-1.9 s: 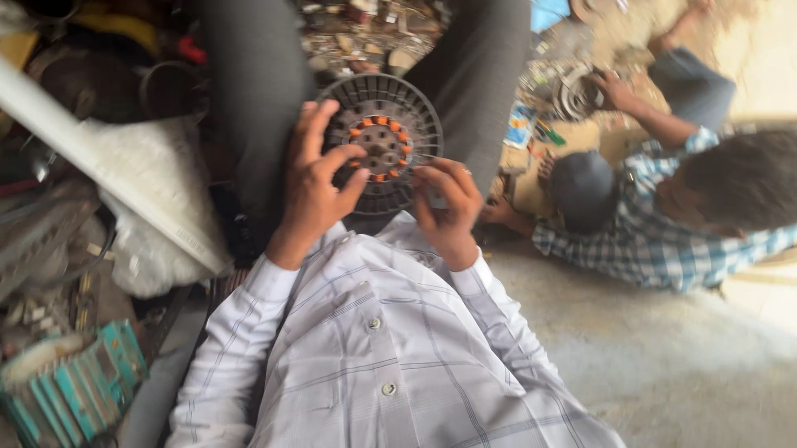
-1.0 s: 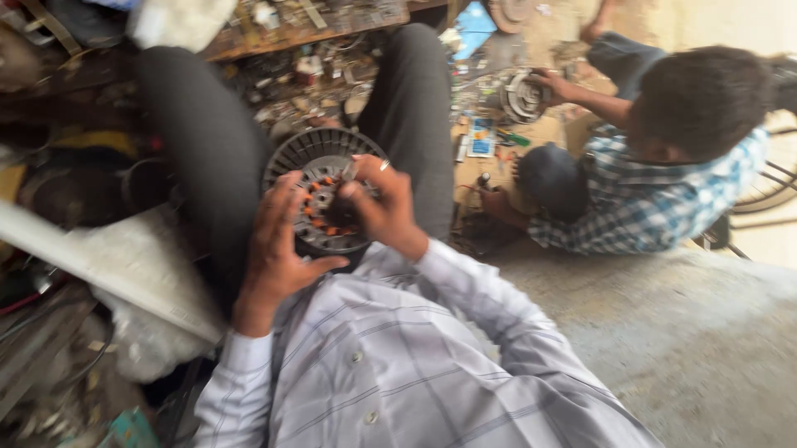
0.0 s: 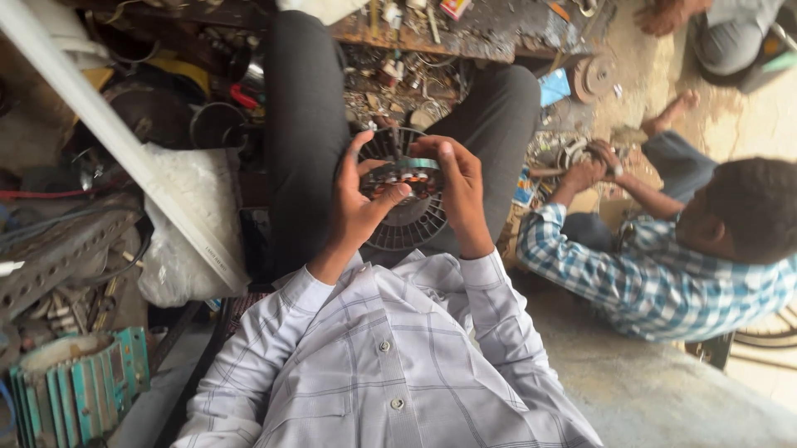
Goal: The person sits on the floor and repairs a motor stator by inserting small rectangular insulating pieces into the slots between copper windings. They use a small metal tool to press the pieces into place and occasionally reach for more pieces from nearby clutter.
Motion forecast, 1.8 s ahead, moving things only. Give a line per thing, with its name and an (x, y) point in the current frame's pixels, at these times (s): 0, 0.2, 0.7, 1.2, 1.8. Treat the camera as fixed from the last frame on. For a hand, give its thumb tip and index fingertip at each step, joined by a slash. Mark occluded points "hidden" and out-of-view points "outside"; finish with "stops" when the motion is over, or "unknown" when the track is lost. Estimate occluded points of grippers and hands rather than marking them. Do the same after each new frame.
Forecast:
motor stator with copper windings: (401, 177) (401, 177) (409, 153) hidden hidden
left hand: (405, 189)/(371, 137) (383, 177)/(355, 135) (402, 156)/(391, 144) (410, 143)/(401, 126) (364, 111)/(356, 81)
right hand: (445, 144)/(420, 144) (447, 148)/(424, 147) (418, 133)/(413, 114) outside outside

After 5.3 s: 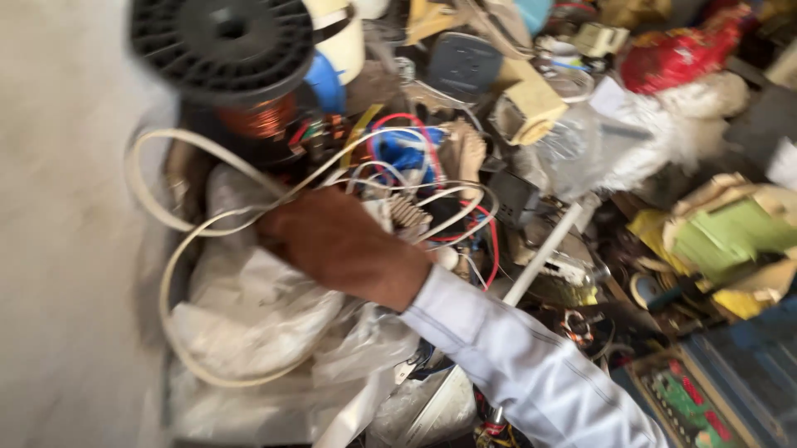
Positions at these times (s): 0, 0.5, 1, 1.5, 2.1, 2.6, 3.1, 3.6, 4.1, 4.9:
bunch of white insulating pieces: hidden hidden (315, 219) outside outside outside outside stops
right hand: (278, 244)/(280, 245) (260, 244)/(256, 245) (320, 208)/(316, 186) outside outside outside outside outside outside outside

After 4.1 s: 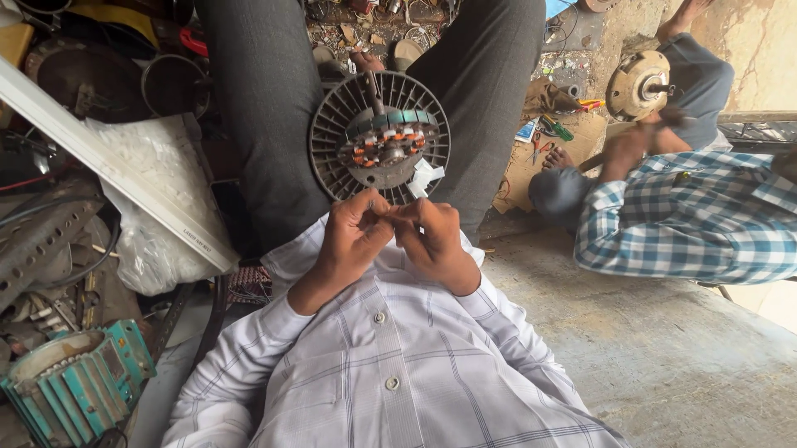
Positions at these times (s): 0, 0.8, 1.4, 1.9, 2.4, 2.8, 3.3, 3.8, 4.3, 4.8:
motor stator with copper windings: (387, 138) (387, 138) (395, 140) (402, 142) (427, 103) (393, 125) (389, 114) (384, 130) stops
small white insulating piece: hidden hidden hidden hidden (413, 163) (400, 148) (387, 154) hidden hidden hidden
left hand: (393, 218)/(389, 218) (347, 242)/(343, 235) unknown
right hand: (400, 219)/(397, 218) (364, 256)/(359, 243) unknown

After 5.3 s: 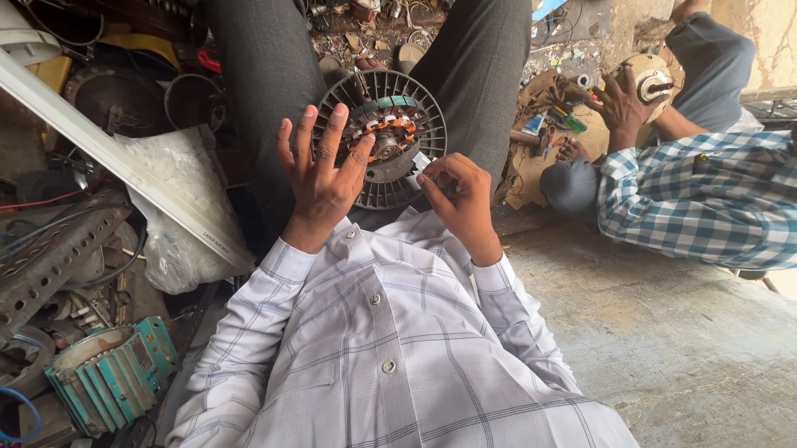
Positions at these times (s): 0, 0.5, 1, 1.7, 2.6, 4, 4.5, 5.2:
small white insulating piece: hidden hidden hidden hidden (437, 215) (393, 142) stops
left hand: (368, 145)/(372, 138) (368, 147)/(369, 143) (246, 160)/(237, 149) (234, 177)/(217, 171) (426, 225)/(420, 223) (375, 146)/(374, 111) (393, 148)/(377, 119) (392, 152)/(364, 116)
right hand: (420, 179)/(426, 175) (424, 175)/(430, 173) (440, 173)/(444, 174) (442, 168)/(444, 165) (442, 215)/(443, 214) (389, 154)/(403, 137) (405, 144)/(411, 114) (399, 156)/(407, 126)

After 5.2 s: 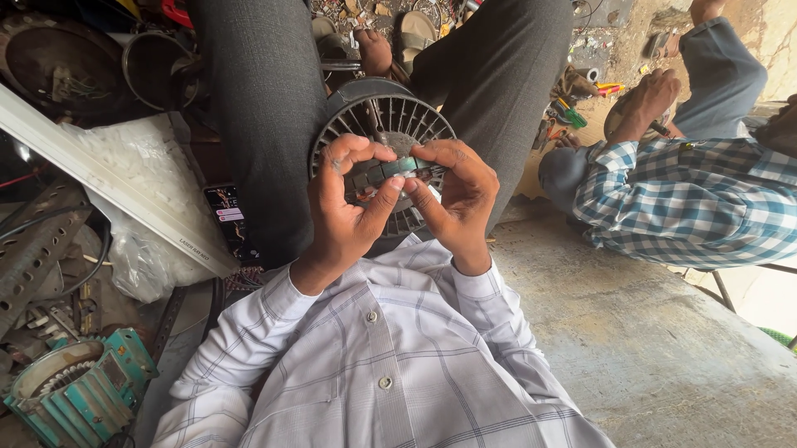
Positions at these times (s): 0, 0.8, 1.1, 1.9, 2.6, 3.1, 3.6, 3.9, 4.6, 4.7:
motor stator with copper windings: (396, 173) (397, 190) (395, 174) (393, 169) (393, 169) (393, 169) (392, 167) (393, 168) (399, 208) (402, 229)
small white insulating piece: hidden hidden hidden (398, 213) (396, 209) (395, 205) (405, 169) (401, 175) hidden hidden
left hand: (400, 183)/(372, 142) (409, 203)/(373, 180) (389, 176)/(355, 159) (395, 218)/(397, 211) (387, 224)/(382, 227) (379, 205)/(374, 203) (380, 181)/(393, 150) (400, 184)/(389, 144) (407, 212)/(396, 185) (412, 234)/(400, 211)
right hand: (405, 185)/(418, 154) (437, 211)/(452, 170) (448, 193)/(455, 174) (401, 236)/(406, 228) (397, 227)/(393, 230) (398, 215)/(412, 206) (397, 175)/(415, 172) (406, 182)/(414, 169) (414, 210)/(431, 187) (416, 230)/(434, 208)

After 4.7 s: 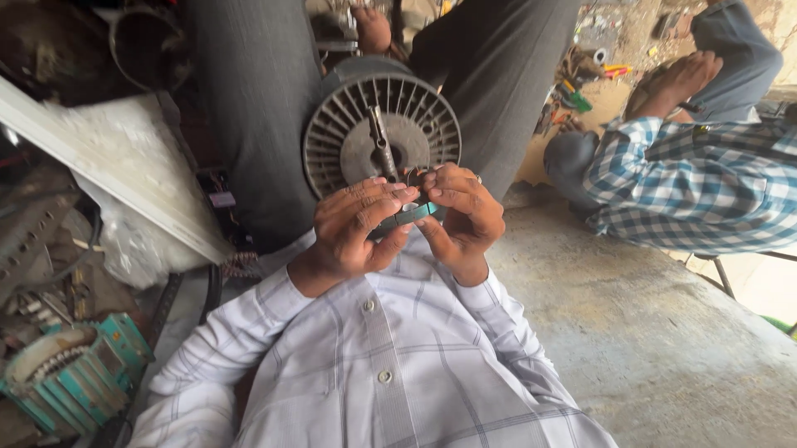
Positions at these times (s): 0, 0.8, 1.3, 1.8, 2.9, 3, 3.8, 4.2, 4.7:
motor stator with copper windings: (398, 214) (387, 142) (389, 140) (389, 140) (388, 145) (388, 144) (385, 135) (387, 122) (388, 120)
small white insulating piece: hidden hidden (415, 206) (423, 221) (402, 146) (400, 145) hidden hidden hidden
left hand: (409, 219)/(396, 195) (343, 171)/(310, 138) (414, 225)/(412, 215) (417, 243)/(408, 244) (351, 180)/(368, 91) (354, 179)/(369, 94) (385, 145)/(352, 86) (381, 156)/(351, 125) (376, 148)/(352, 117)
right hand: (413, 215)/(431, 192) (424, 184)/(427, 180) (426, 204)/(425, 200) (433, 226)/(429, 227) (394, 150)/(410, 150) (392, 150)/(410, 149) (416, 158)/(430, 156) (403, 162)/(401, 145) (394, 158)/(395, 136)

